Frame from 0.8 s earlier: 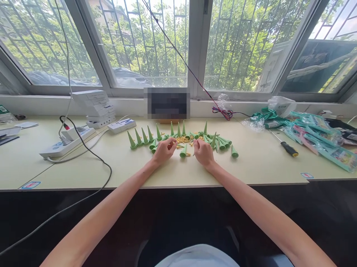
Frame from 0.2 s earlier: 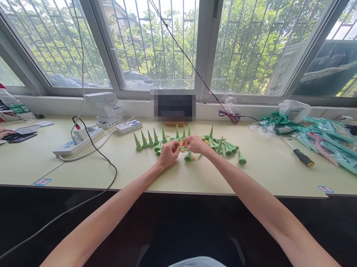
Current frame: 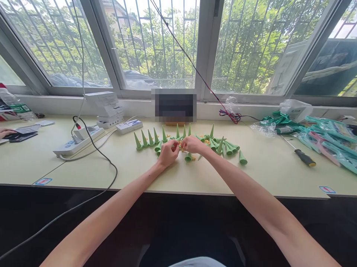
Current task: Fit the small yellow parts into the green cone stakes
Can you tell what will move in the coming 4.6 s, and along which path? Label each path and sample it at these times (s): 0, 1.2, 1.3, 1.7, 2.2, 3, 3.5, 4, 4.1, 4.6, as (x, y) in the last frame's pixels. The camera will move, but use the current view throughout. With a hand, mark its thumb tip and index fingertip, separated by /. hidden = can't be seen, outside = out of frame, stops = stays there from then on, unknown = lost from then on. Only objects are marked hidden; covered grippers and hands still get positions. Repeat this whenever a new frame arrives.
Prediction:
small yellow part: (181, 148) (189, 149) (190, 149) (189, 149) (190, 149) (190, 148) (191, 147) (199, 145) stops
left hand: (180, 146)/(180, 147) (189, 152)/(188, 152) (190, 154)/(189, 153) (188, 152)/(188, 154) (187, 152)/(187, 156) (187, 150)/(188, 154) (187, 150)/(186, 153) (191, 153)/(185, 155) (192, 153)/(184, 156) (192, 157)/(183, 158)
right hand: (185, 149)/(182, 150) (192, 146)/(191, 147) (191, 146)/(191, 148) (191, 148)/(192, 151) (191, 149)/(190, 151) (191, 148)/(193, 151) (194, 146)/(196, 149) (202, 144)/(200, 148) stops

